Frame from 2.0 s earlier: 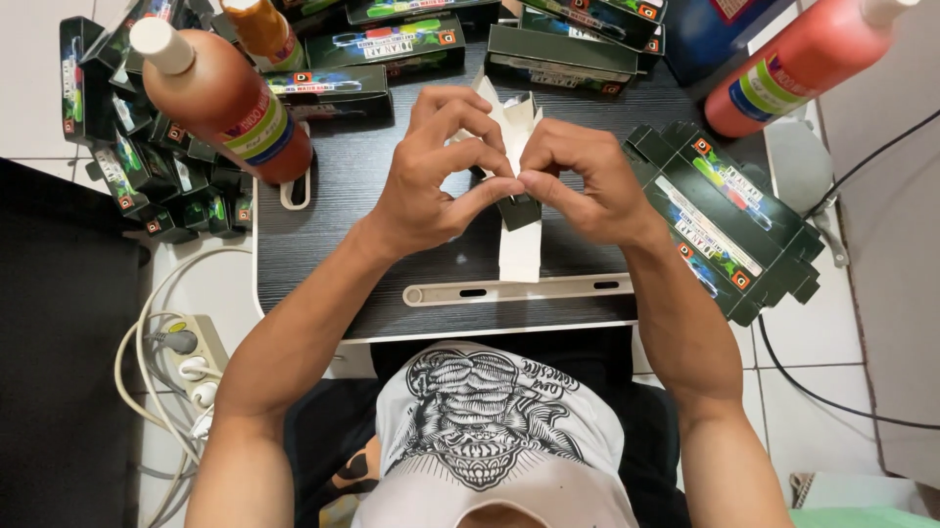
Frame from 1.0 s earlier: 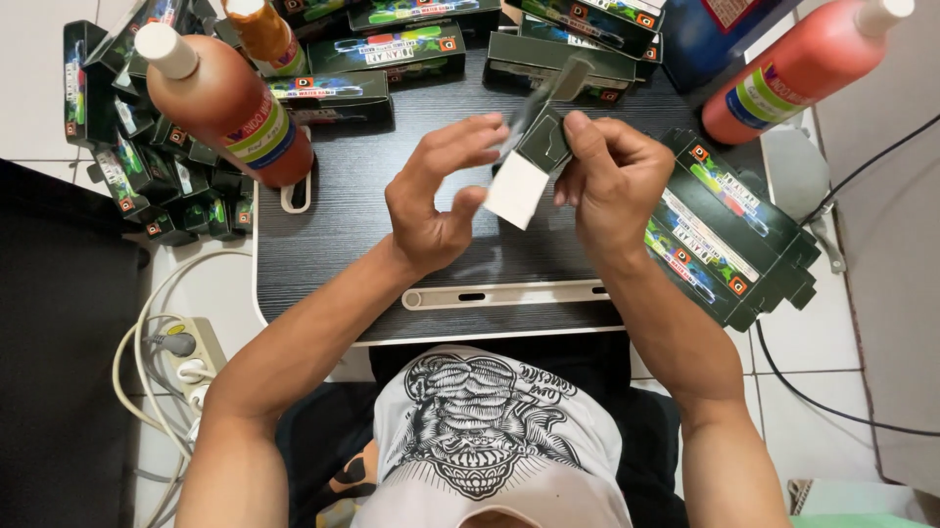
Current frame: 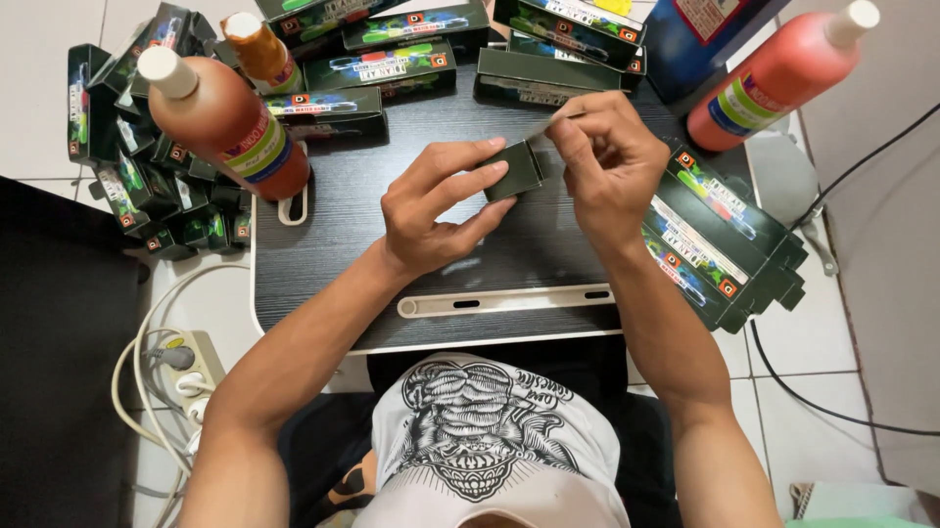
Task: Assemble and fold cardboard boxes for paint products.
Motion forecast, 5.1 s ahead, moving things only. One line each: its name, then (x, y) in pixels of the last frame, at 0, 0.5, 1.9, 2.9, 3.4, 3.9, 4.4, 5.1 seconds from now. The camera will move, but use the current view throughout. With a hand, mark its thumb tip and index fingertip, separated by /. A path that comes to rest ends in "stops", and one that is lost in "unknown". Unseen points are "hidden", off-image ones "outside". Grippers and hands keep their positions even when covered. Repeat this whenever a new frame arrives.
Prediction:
dark green cardboard paint box: (517, 166) (521, 175) (537, 86) (498, 138) (497, 146) (488, 152) (490, 154) (494, 147)
left hand: (511, 191)/(501, 170) (521, 201)/(506, 183) (494, 164)/(485, 150) (439, 166)/(418, 127) (434, 157)/(420, 142) (412, 159)/(411, 141) (413, 146)/(415, 140) (421, 144)/(423, 127)
right hand: (560, 117)/(555, 143) (558, 128)/(551, 154) (483, 161)/(492, 164) (573, 124)/(573, 125) (566, 135)/(570, 134) (557, 146)/(566, 145) (555, 141)/(579, 139) (568, 124)/(570, 122)

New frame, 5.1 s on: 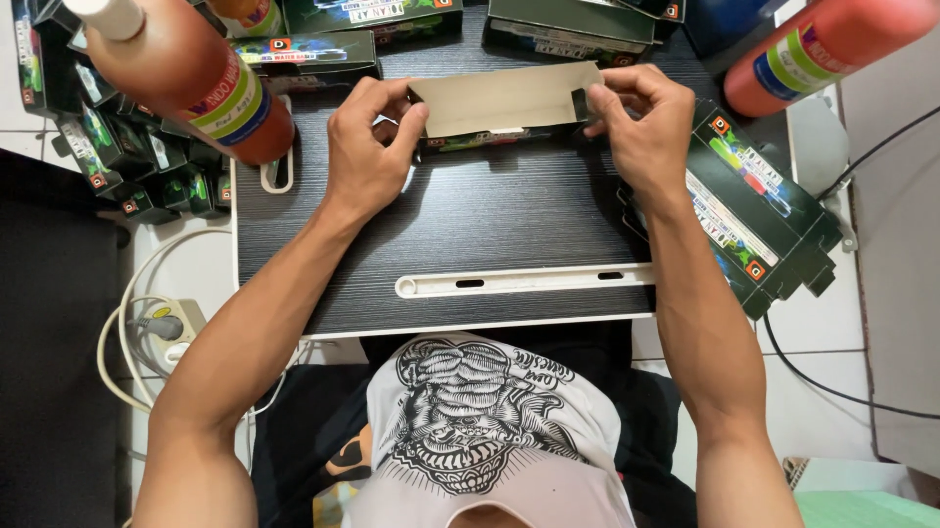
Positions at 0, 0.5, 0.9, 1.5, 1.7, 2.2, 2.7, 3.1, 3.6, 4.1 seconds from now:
dark green cardboard paint box: (504, 113) (484, 120) (496, 129) (504, 132) (503, 131) (505, 132) (508, 129) (506, 130) (496, 128) outside
left hand: (420, 108)/(423, 87) (406, 92)/(397, 110) (422, 104)/(419, 114) (431, 120)/(433, 101) (442, 128)/(441, 106) (442, 123)/(441, 103) (449, 135)/(447, 114) (446, 135)/(446, 119) (450, 146)/(439, 113) outside
right hand: (589, 87)/(591, 85) (601, 103)/(575, 87) (571, 111)/(577, 100) (583, 108)/(581, 89) (590, 116)/(579, 96) (542, 116)/(574, 97) (571, 127)/(571, 95) (569, 132)/(570, 101) (634, 52)/(611, 53) (565, 103)/(562, 99)

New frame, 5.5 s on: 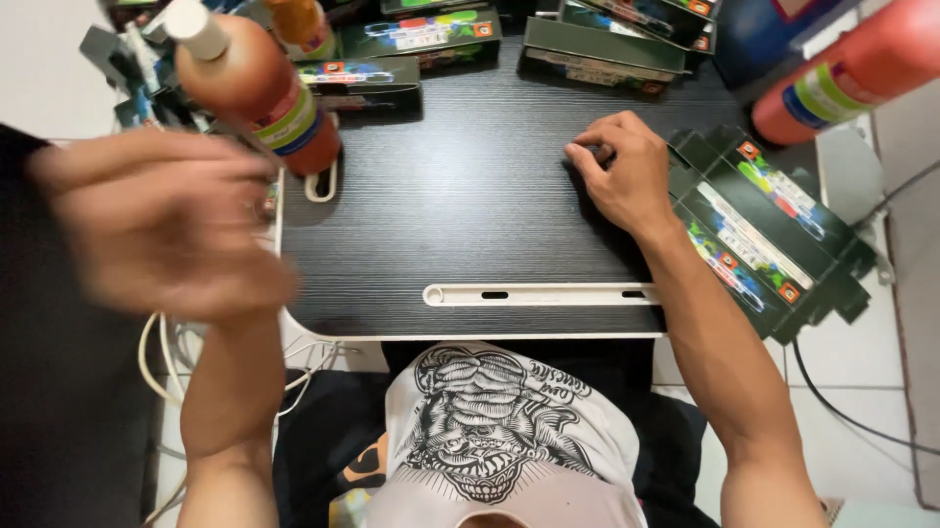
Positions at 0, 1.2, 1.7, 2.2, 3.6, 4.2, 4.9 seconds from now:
flat green and white box blank: (761, 235) (761, 235) (762, 232) (762, 223) (511, 175) (491, 165) (492, 167)
left hand: (272, 236)/(258, 195) (518, 162)/(518, 151) (517, 170)/(514, 164) (517, 164)/(515, 150) (457, 131)/(471, 99) (536, 192)/(504, 183) (536, 210)/(522, 206)
right hand: (570, 145)/(575, 145) (568, 147)/(575, 147) (656, 257)/(687, 202) (684, 252)/(703, 217) (601, 199)/(566, 172) (561, 183)/(561, 174) (546, 197)/(549, 186)

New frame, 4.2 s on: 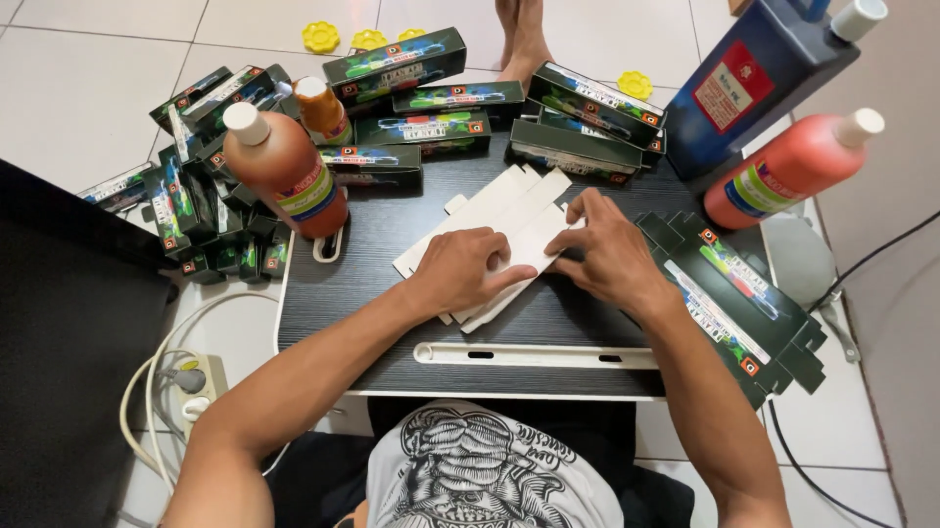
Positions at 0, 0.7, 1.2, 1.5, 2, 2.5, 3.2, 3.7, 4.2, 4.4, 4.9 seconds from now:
left hand: (533, 273)/(503, 263) (532, 288)/(519, 284) (531, 292)/(520, 283) (529, 291)/(515, 269) (523, 291)/(522, 255) (530, 288)/(513, 225) (528, 304)/(518, 237) (535, 289)/(545, 258) (533, 276)/(534, 247) (528, 274)/(544, 247) (530, 276)/(549, 256)
right hand: (555, 265)/(555, 257) (542, 277)/(544, 267) (532, 270)/(545, 261) (533, 266)/(545, 239) (530, 270)/(546, 216) (529, 270)/(560, 222) (541, 229)/(583, 230) (550, 212)/(584, 228) (542, 244)/(583, 254) (546, 267)/(578, 273) (538, 309)/(571, 306)

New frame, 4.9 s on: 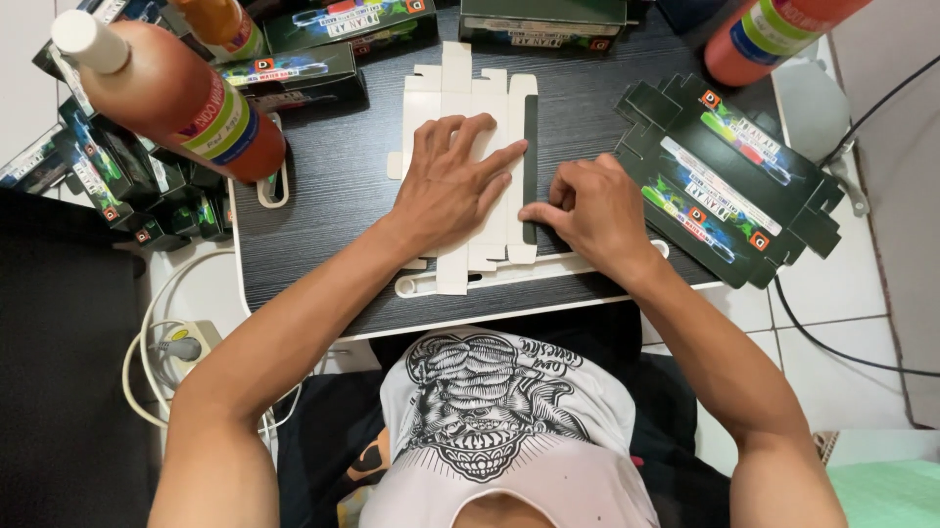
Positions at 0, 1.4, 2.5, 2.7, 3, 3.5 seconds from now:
left hand: (506, 177)/(526, 150) (514, 190)/(505, 127) (534, 227)/(495, 131) (537, 227)/(497, 129) (536, 231)/(494, 133) (530, 200)/(496, 131)
right hand: (522, 214)/(558, 205) (522, 175)/(549, 133) (511, 110)/(562, 115) (513, 131)/(564, 135) (522, 166)/(564, 175) (527, 216)/(572, 222)

